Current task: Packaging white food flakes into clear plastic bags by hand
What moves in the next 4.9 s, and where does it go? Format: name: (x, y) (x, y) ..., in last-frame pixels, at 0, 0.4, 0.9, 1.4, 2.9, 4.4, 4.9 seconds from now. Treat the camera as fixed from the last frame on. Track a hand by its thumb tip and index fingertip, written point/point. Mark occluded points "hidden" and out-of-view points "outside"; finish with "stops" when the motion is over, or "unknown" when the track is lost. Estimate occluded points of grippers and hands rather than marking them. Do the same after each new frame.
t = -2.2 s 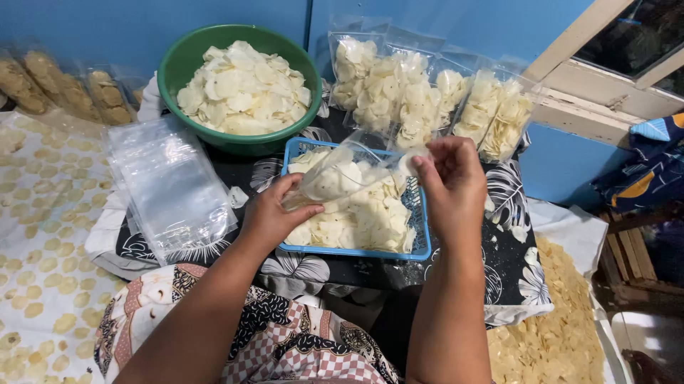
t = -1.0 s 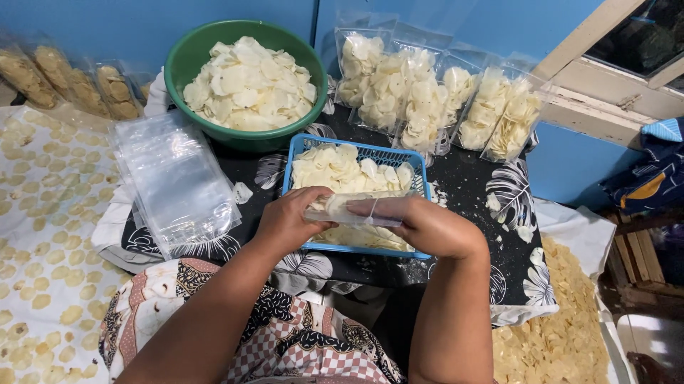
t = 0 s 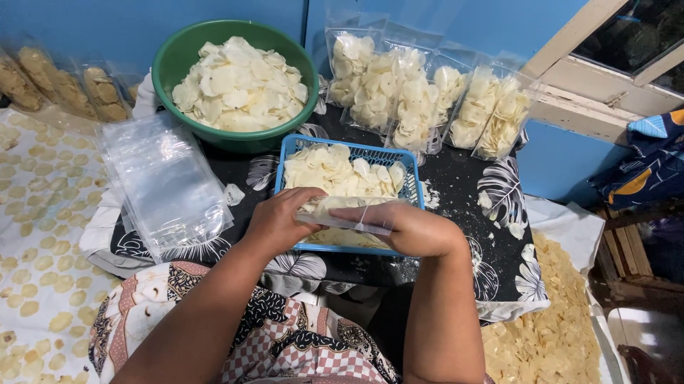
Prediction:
clear plastic bag partly filled with flakes: (346, 212) (340, 200) (319, 160) (319, 159) (327, 180) (334, 204) (330, 215)
left hand: (321, 228)/(323, 196) (317, 222)/(316, 189) (303, 199)/(284, 169) (303, 197)/(280, 167) (307, 211)/(295, 177) (311, 219)/(310, 187) (319, 252)/(321, 188)
right hand: (369, 230)/(340, 222) (383, 209)/(363, 205) (360, 203)/(359, 186) (344, 213)/(339, 201) (389, 176)/(397, 166) (360, 236)/(347, 214) (352, 234)/(324, 229)

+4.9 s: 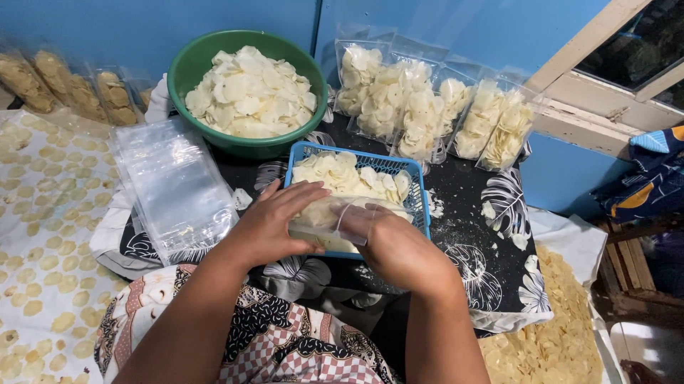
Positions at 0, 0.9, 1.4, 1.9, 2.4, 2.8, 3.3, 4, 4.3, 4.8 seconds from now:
clear plastic bag partly filled with flakes: (337, 219) (269, 157) (265, 147) (314, 173) (313, 175) (251, 150) (264, 161) (253, 152) (247, 142) (293, 169)
left hand: (324, 254)/(328, 192) (294, 189)/(264, 146) (294, 184)/(256, 143) (308, 199)/(287, 159) (307, 193)/(287, 162) (279, 178)/(243, 145) (296, 187)/(272, 152) (280, 177)/(246, 144) (275, 173)/(239, 134) (285, 204)/(275, 159)
right hand: (358, 237)/(331, 232) (392, 189)/(389, 183) (366, 212)/(363, 204) (390, 163)/(398, 153) (362, 175)/(347, 168) (340, 188)/(338, 149) (315, 216)/(292, 183) (336, 211)/(333, 206) (353, 186)/(352, 184) (374, 166)/(367, 164)

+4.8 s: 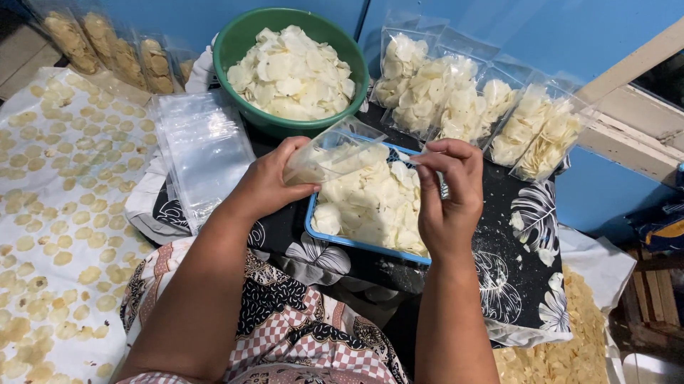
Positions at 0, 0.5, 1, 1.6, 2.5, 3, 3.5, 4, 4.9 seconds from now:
clear plastic bag partly filled with flakes: (329, 155) (328, 154) (303, 132) (343, 163) (301, 125) (313, 133) (345, 163) (334, 151) (312, 130)
left hand: (317, 190)/(312, 143) (315, 186)/(311, 142) (321, 170)/(289, 124) (325, 190)/(322, 146) (309, 162)/(274, 118) (319, 173)/(293, 128) (331, 191)/(324, 146) (326, 186)/(312, 139) (317, 168)/(288, 126)
right hand: (420, 161)/(413, 159) (417, 150)/(409, 149) (363, 207)/(362, 199) (413, 163)/(409, 156) (395, 196)/(388, 193) (387, 194)/(386, 191) (408, 165)/(409, 164) (417, 158)/(411, 146) (372, 191)/(374, 190)

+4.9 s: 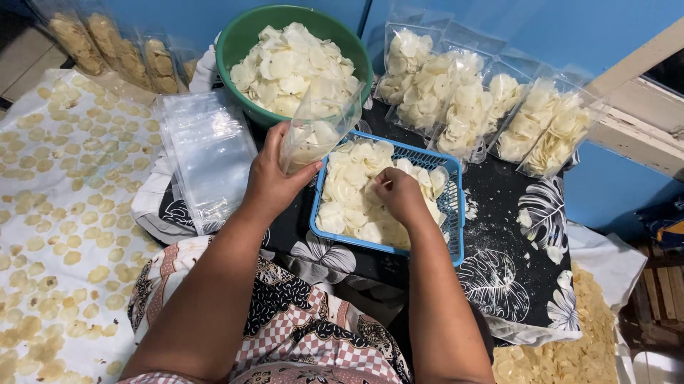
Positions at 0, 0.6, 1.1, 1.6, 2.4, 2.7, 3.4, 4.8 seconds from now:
clear plastic bag partly filled with flakes: (316, 128) (329, 144) (347, 159) (291, 126) (307, 140) (339, 151) (352, 181) (358, 199)
white food flake: hidden hidden hidden hidden (375, 186) (430, 151) hidden hidden
left hand: (322, 166)/(292, 124) (328, 182)/(308, 134) (331, 191)/(324, 145) (313, 161)/(279, 122) (321, 177)/(302, 140) (327, 188)/(319, 138) (330, 198)/(338, 155) (337, 203)/(349, 163)
right hand: (378, 189)/(379, 188) (395, 159)/(398, 158) (397, 161)/(396, 138) (342, 226)/(337, 201) (391, 181)/(388, 176) (454, 155)/(454, 154) (392, 189)/(375, 193) (394, 207)/(363, 202)

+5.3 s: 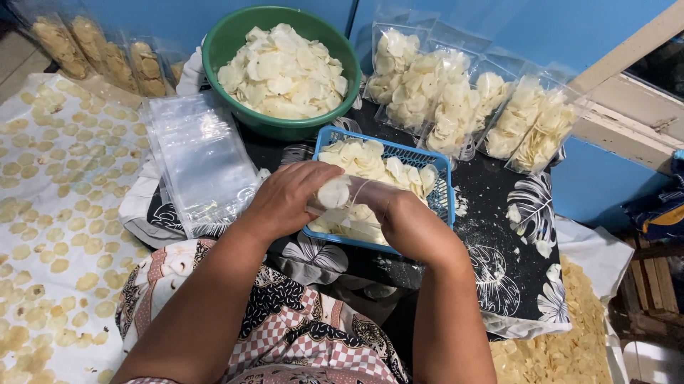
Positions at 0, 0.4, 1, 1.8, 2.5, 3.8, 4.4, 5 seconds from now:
clear plastic bag partly filled with flakes: (348, 199) (345, 193) (351, 207) (351, 178) (314, 141) (344, 171) (324, 148) (314, 143)
left hand: (330, 208)/(342, 168) (326, 203)/(339, 161) (330, 212)/(346, 173) (325, 200)/(329, 155) (316, 175)/(289, 130) (328, 193)/(323, 149) (320, 179)/(300, 137) (316, 178)/(290, 133)
right hand: (382, 203)/(349, 204) (385, 201)/(357, 204) (358, 219)/(352, 214) (432, 162)/(414, 159) (350, 218)/(348, 200) (400, 168)/(406, 165) (386, 172)/(381, 165) (343, 216)/(345, 210)

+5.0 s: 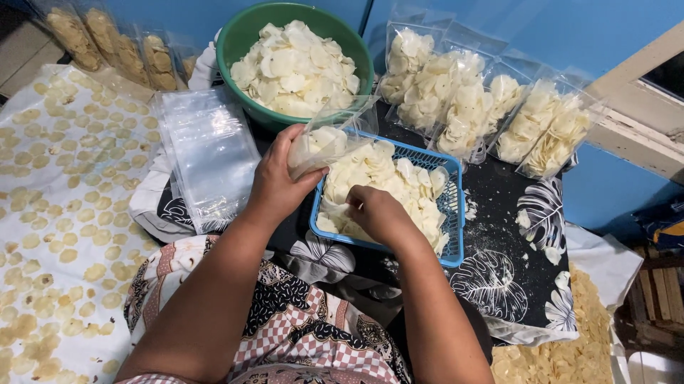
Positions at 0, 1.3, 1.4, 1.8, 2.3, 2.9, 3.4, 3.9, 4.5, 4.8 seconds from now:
clear plastic bag partly filled with flakes: (327, 139) (359, 180) (357, 182) (359, 185) (327, 141) (303, 127) (305, 126) (353, 164) (363, 180) (362, 180)
left hand: (327, 174)/(304, 128) (339, 192)/(350, 151) (336, 193)/(349, 155) (339, 193)/(351, 156) (327, 172)/(306, 125) (327, 163)/(295, 125) (328, 166)/(294, 121) (335, 186)/(333, 141) (340, 194)/(346, 153) (337, 196)/(345, 151)
right hand: (352, 213)/(354, 207) (387, 188)/(381, 183) (385, 196)/(372, 185) (385, 203)/(375, 197) (442, 168)/(431, 158) (403, 205)/(394, 188) (403, 199)/(399, 197) (445, 157)/(445, 148) (398, 176)/(405, 181) (404, 177)/(395, 175)

